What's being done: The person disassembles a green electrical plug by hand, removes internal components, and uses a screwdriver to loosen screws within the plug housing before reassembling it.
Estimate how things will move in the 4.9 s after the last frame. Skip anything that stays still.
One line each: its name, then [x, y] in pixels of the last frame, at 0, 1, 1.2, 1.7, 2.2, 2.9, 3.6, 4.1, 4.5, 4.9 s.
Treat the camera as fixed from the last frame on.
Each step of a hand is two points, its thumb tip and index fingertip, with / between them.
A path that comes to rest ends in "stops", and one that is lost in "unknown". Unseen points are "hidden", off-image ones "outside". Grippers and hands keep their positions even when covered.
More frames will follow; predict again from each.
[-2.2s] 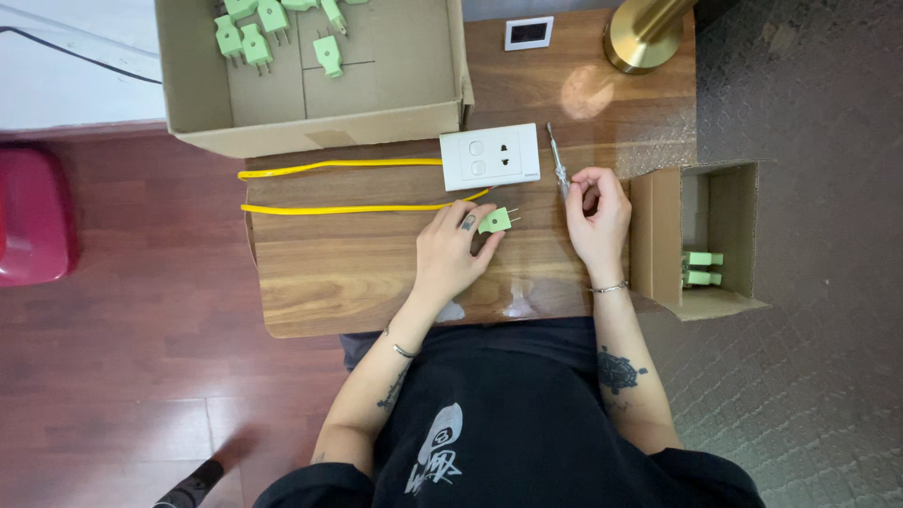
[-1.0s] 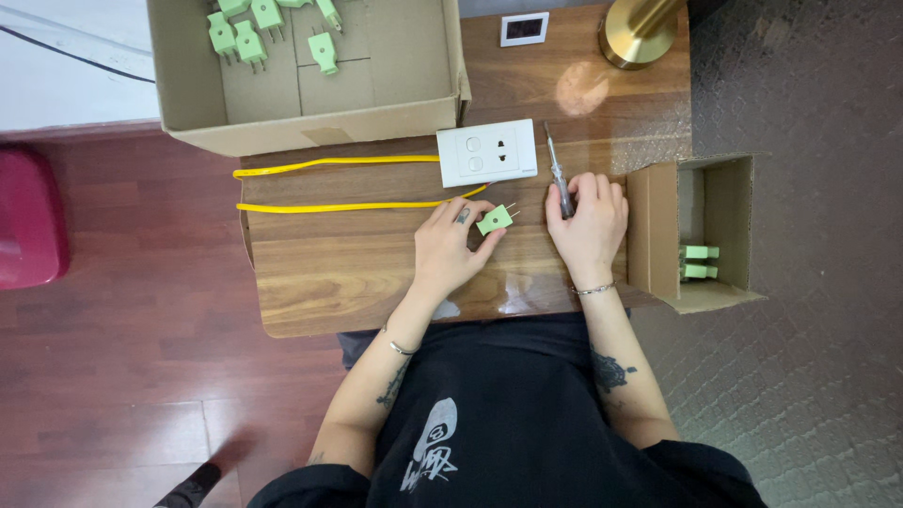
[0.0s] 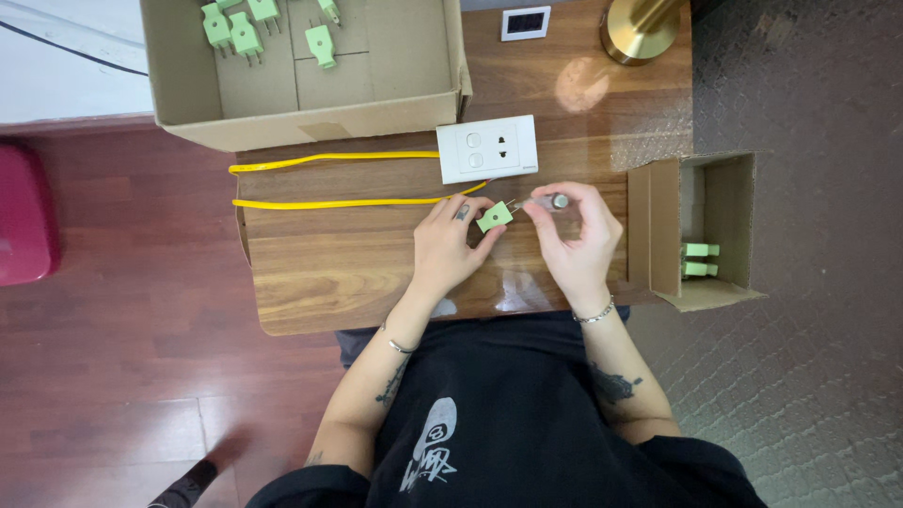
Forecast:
clear-handled screwdriver: [543, 202] [520, 202] [518, 202] [509, 212] [510, 212] [523, 203] [509, 207] [507, 215] stops
right hand: [525, 201]/[545, 191] [501, 197]/[522, 191] [498, 198]/[518, 192] [486, 210]/[499, 202] [493, 211]/[487, 208] [506, 209]/[524, 195] [510, 206]/[488, 195] [490, 228]/[503, 209] [499, 226]/[490, 190] [491, 227]/[496, 213]

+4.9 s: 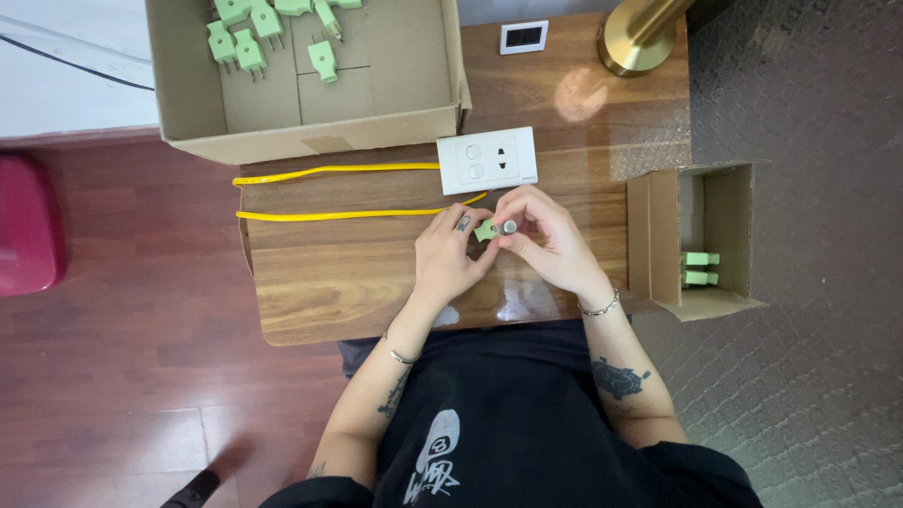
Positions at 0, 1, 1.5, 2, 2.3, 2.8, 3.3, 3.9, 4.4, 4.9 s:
right hand: [493, 238]/[497, 224] [517, 221]/[485, 213] [494, 240]/[498, 220] [497, 246]/[498, 206] [492, 245]/[501, 222] [493, 246]/[494, 209] [502, 225]/[492, 215] [490, 241]/[507, 220] [509, 222]/[487, 202] [485, 244]/[498, 218]

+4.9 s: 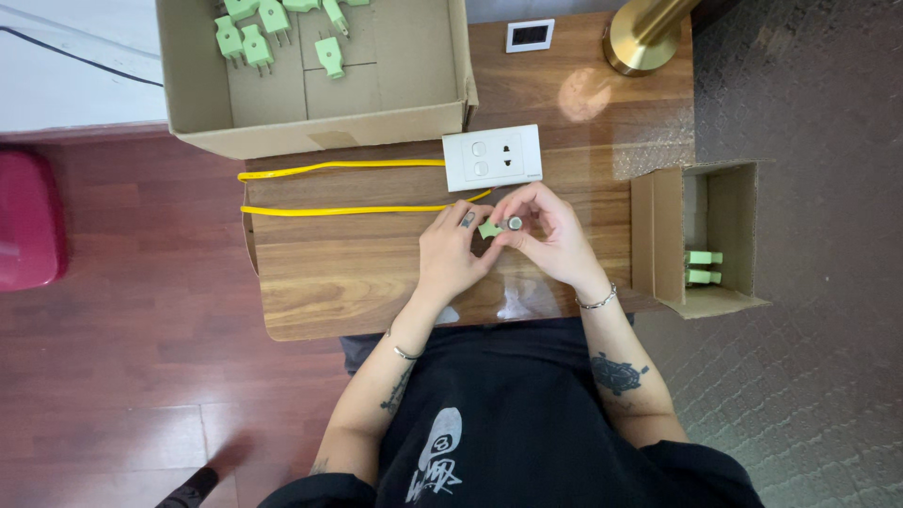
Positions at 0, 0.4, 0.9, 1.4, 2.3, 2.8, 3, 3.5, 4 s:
clear-handled screwdriver: [511, 223] [508, 214] [511, 218] [531, 218] [578, 169] stops
right hand: [490, 241]/[503, 215] [512, 217]/[492, 206] [492, 231]/[504, 209] [518, 220]/[530, 205] [575, 189]/[588, 195] [568, 191]/[584, 182] [580, 237]/[604, 238] unknown

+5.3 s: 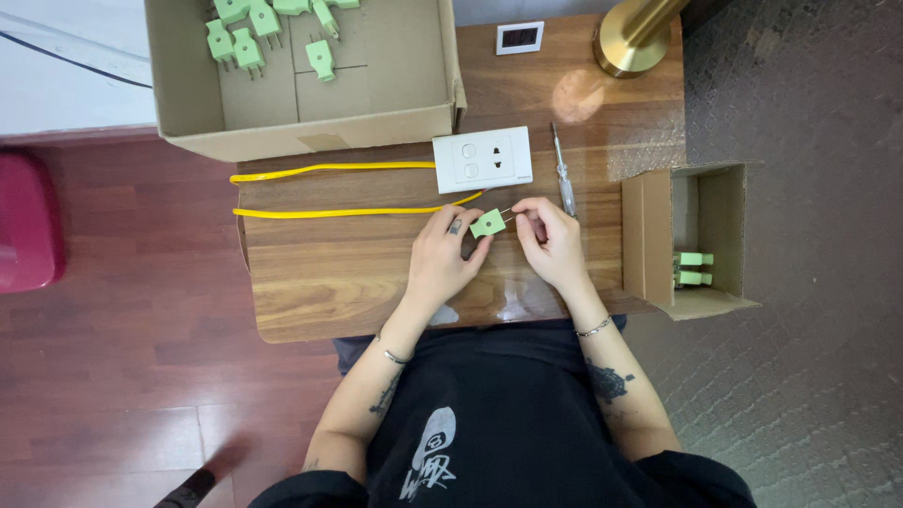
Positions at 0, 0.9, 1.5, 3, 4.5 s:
green plug body: [488, 223] [487, 241] stops
green plug cover: hidden hidden hidden [500, 220] [513, 206]
right hand: [521, 217]/[513, 212] [494, 253]/[495, 228] [496, 255]/[493, 229] [514, 222]/[502, 215] [526, 217]/[524, 215]

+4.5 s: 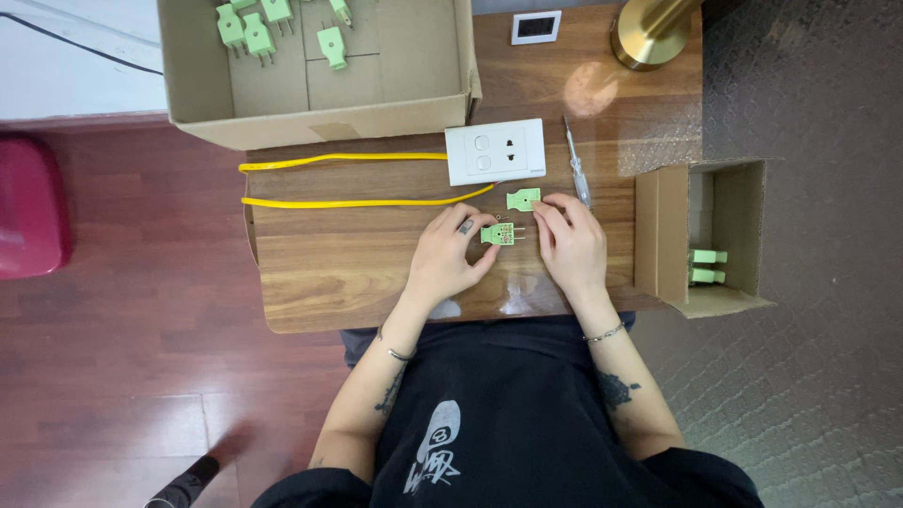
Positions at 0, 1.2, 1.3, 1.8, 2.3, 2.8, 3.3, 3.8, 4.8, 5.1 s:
metal plug prong: [518, 238] [518, 238] [518, 238] [518, 238] [518, 238] [515, 236] [520, 228] [522, 219] hidden hidden
left hand: [493, 249]/[494, 225] [495, 248]/[494, 225] [496, 248]/[494, 224] [495, 246]/[494, 224] [494, 247]/[494, 224] [494, 247]/[494, 223] [494, 246]/[494, 224] [494, 247]/[494, 224] [464, 214]/[476, 204] [467, 209]/[475, 202]
right hand: [537, 210]/[535, 207] [525, 227]/[522, 228] [525, 226]/[523, 226] [533, 222]/[534, 223] [524, 232]/[524, 230] [519, 238]/[519, 237] [527, 228]/[526, 229] [529, 225]/[529, 225] [508, 242]/[509, 222] [508, 243]/[509, 222]

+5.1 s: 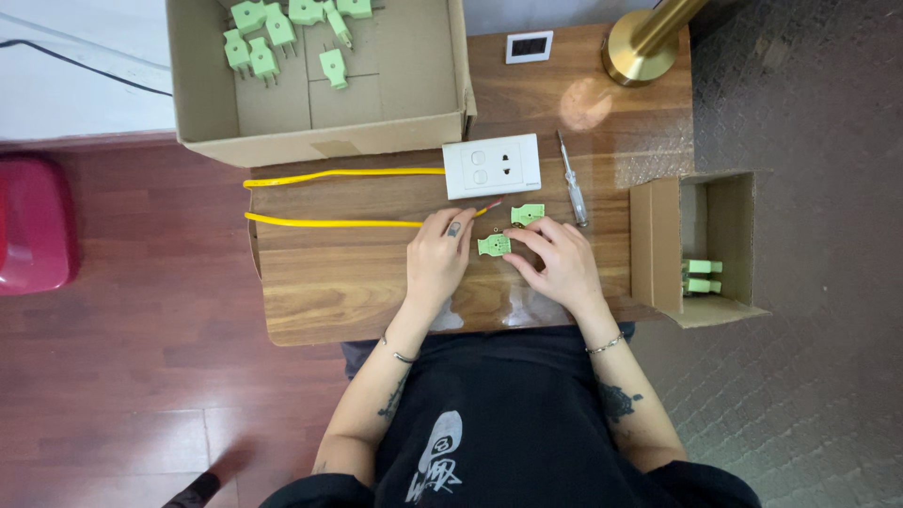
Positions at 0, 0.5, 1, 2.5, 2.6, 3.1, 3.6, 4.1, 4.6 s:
metal plug prong: hidden hidden hidden hidden [517, 229] [517, 229] [517, 236] [513, 246] [510, 247]
left hand: [465, 221]/[473, 214] [471, 234]/[472, 233] [472, 252]/[476, 247] [477, 247]/[472, 250] stops
right hand: [506, 254]/[506, 233] [505, 254]/[507, 234] [507, 253]/[508, 234] [514, 247]/[513, 231] [521, 240]/[518, 230] [525, 237]/[520, 234] [527, 238]/[526, 237] [521, 245]/[518, 243] [516, 245]/[514, 245]

